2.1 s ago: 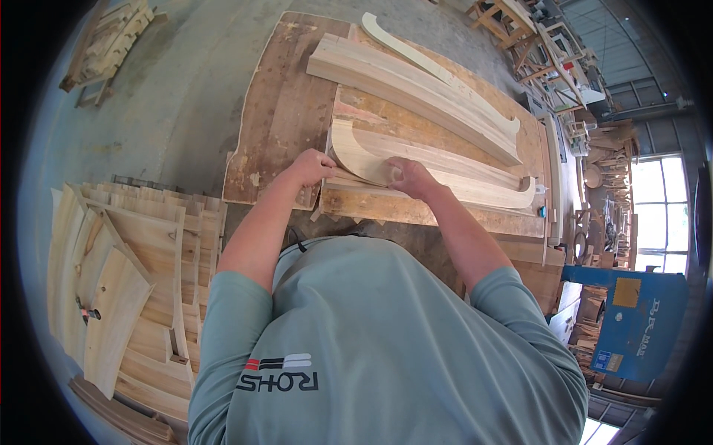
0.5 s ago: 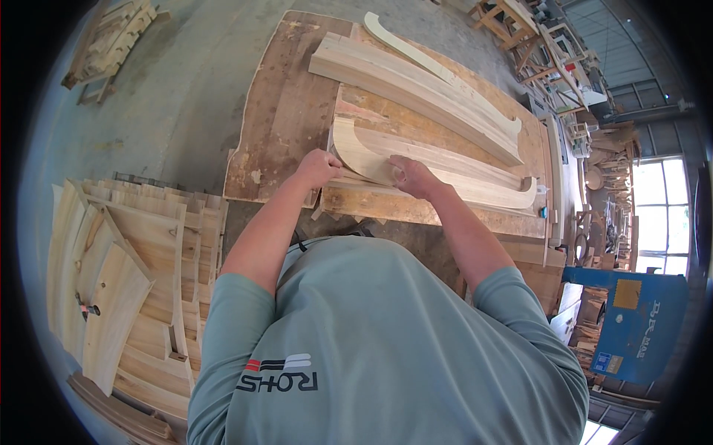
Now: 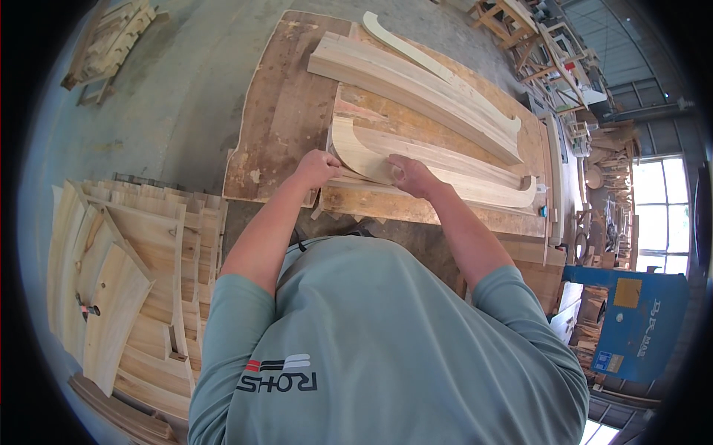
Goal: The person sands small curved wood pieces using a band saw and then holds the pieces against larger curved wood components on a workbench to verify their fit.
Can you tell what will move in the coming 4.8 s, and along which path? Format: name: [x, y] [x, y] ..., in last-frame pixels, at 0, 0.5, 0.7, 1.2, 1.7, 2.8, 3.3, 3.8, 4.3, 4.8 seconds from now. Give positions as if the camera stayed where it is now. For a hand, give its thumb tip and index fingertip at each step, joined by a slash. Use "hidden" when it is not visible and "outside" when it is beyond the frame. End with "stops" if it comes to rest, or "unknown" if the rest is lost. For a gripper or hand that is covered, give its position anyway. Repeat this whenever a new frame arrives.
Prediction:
small tapered wooden strip: [349, 174] [349, 173] [348, 172] [317, 195] [417, 243] [516, 345] [532, 372] [540, 359] [543, 354] [546, 349]
left hand: [340, 174]/[336, 167] [339, 174]/[335, 167] [338, 172]/[334, 166] [291, 195]/[288, 196] [403, 228]/[394, 233] [520, 337]/[516, 338] [529, 357]/[526, 356] [536, 359]/[535, 358] [539, 354]/[538, 355] [543, 351]/[540, 350]
right hand: [398, 181]/[389, 159] [397, 183]/[389, 160] [397, 180]/[389, 159] [391, 188]/[386, 170] [438, 259]/[434, 253] [516, 355]/[512, 351] [526, 371]/[525, 371] [534, 360]/[533, 361] [538, 356]/[535, 357] [541, 352]/[539, 352]

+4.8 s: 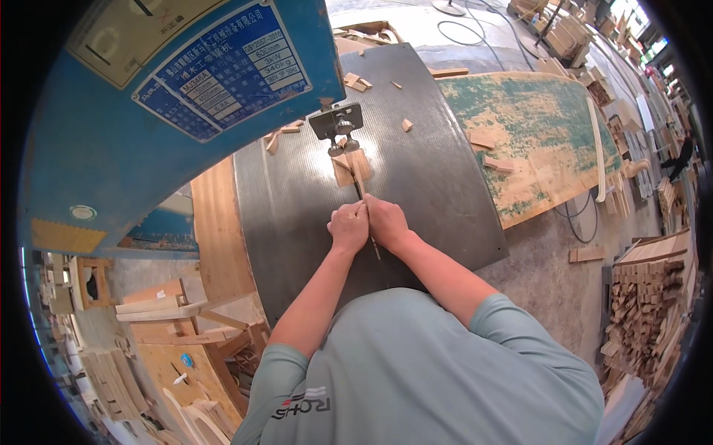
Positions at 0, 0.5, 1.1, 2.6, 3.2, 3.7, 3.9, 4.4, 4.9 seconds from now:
small tapered wooden strip: [360, 181] [357, 179] [356, 177] [355, 172] [384, 233] [361, 247] [345, 277] [313, 368] [313, 439]
left hand: [364, 203]/[366, 201] [364, 204]/[366, 203] [361, 200]/[362, 198] [358, 194]/[361, 193] [351, 224]/[347, 212] [335, 255]/[334, 248] [319, 291]/[317, 284] [307, 389]/[304, 384] outside
right hand: [368, 206]/[370, 206] [365, 207]/[367, 207] [361, 202]/[365, 203] [359, 194]/[362, 193] [404, 258]/[398, 245] [397, 246]/[394, 239] [380, 264]/[375, 257] [329, 345]/[323, 338] [313, 426]/[312, 421]

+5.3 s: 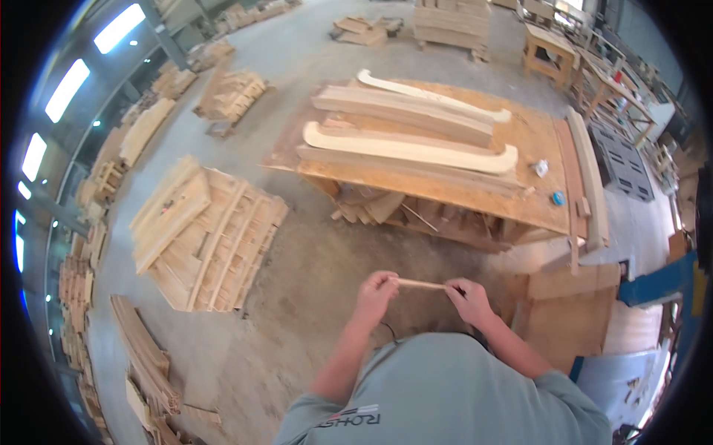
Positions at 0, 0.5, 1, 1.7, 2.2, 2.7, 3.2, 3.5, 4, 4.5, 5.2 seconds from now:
small tapered wooden strip: [420, 284] [460, 281] [542, 375] [581, 405] [587, 416] [590, 419] [587, 423] [583, 426] [588, 424] stops
left hand: [395, 280]/[396, 278] [437, 276]/[438, 271] [523, 373]/[533, 368] [568, 409]/[576, 402] [573, 413]/[576, 410] [578, 418]/[578, 416] [573, 421]/[573, 418] [571, 423]/[570, 420] [576, 423]/[573, 418] stops
right hand: [448, 289]/[449, 287] [489, 291]/[489, 288] [547, 387]/[551, 384] [550, 425]/[558, 423] [574, 421]/[581, 420] [582, 423]/[584, 419] [579, 425]/[582, 421] [576, 427]/[579, 424] [581, 427]/[580, 426] stops

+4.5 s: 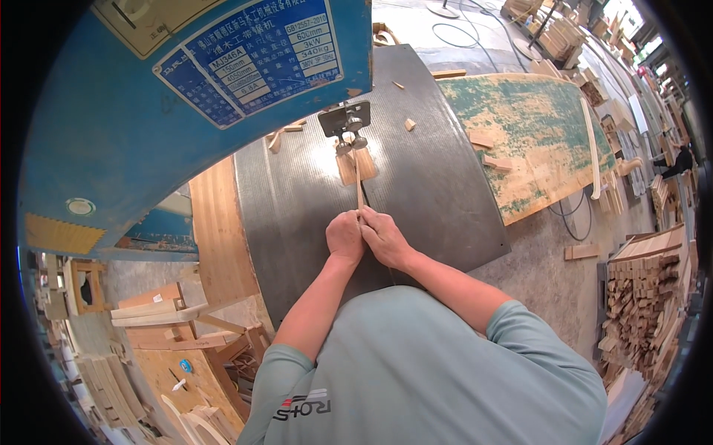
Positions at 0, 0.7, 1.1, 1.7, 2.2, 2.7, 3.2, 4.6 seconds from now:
small tapered wooden strip: [359, 188] [358, 184] [358, 180] [358, 176] [350, 190] [313, 322] [304, 439] outside
left hand: [362, 215]/[359, 222] [363, 209]/[360, 216] [363, 205]/[361, 211] [365, 201]/[361, 206] [354, 206]/[351, 208] [318, 344]/[313, 338] outside/[303, 444] outside
right hand: [365, 224]/[364, 223] [365, 218]/[363, 217] [366, 214]/[361, 210] [364, 209]/[359, 205] [359, 218]/[350, 209] [317, 310]/[314, 299] [299, 427]/[298, 424] outside

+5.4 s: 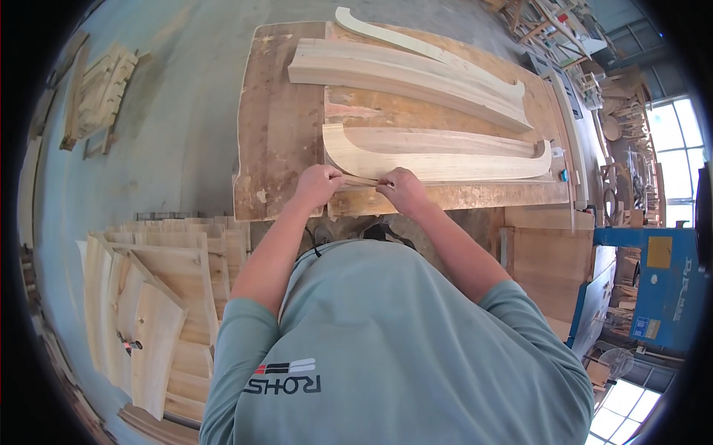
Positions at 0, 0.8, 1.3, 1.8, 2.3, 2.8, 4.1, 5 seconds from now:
small tapered wooden strip: [360, 180] [370, 181] [358, 183] [362, 180] [355, 179] [358, 181] [356, 181] [336, 183]
left hand: [343, 182]/[339, 178] [348, 180]/[345, 179] [340, 186]/[336, 177] [340, 182]/[338, 173] [331, 179]/[328, 170] [341, 181]/[341, 176] [343, 181]/[335, 175] [314, 186]/[312, 180]
right hand: [379, 189]/[381, 185] [391, 188]/[393, 184] [379, 192]/[382, 190] [384, 190]/[384, 185] [391, 179]/[390, 163] [394, 180]/[384, 153] [390, 182]/[381, 152] [394, 176]/[381, 152]

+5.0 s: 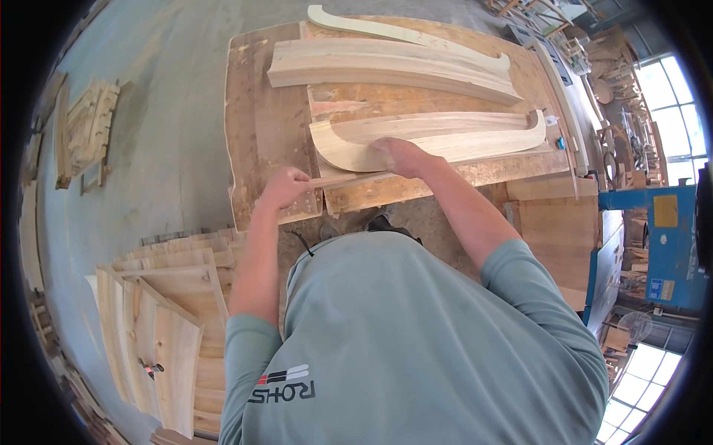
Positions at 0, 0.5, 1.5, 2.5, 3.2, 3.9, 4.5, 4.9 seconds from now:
small tapered wooden strip: [331, 180] [316, 183] [346, 169] [364, 198] [451, 256] [527, 296] [593, 282] [593, 286]
left hand: [310, 187]/[307, 181] [292, 195]/[289, 189] [321, 175]/[319, 169] [339, 206]/[335, 198] [441, 262]/[435, 257] [530, 291]/[527, 289] [590, 280]/[591, 278] [590, 286]/[591, 284]
right hand: [389, 166]/[372, 143] [392, 163]/[376, 143] [381, 168]/[379, 153] [391, 195]/[391, 193] [467, 251]/[463, 247] [529, 303]/[526, 302] [573, 311]/[570, 310] [585, 309]/[585, 306]

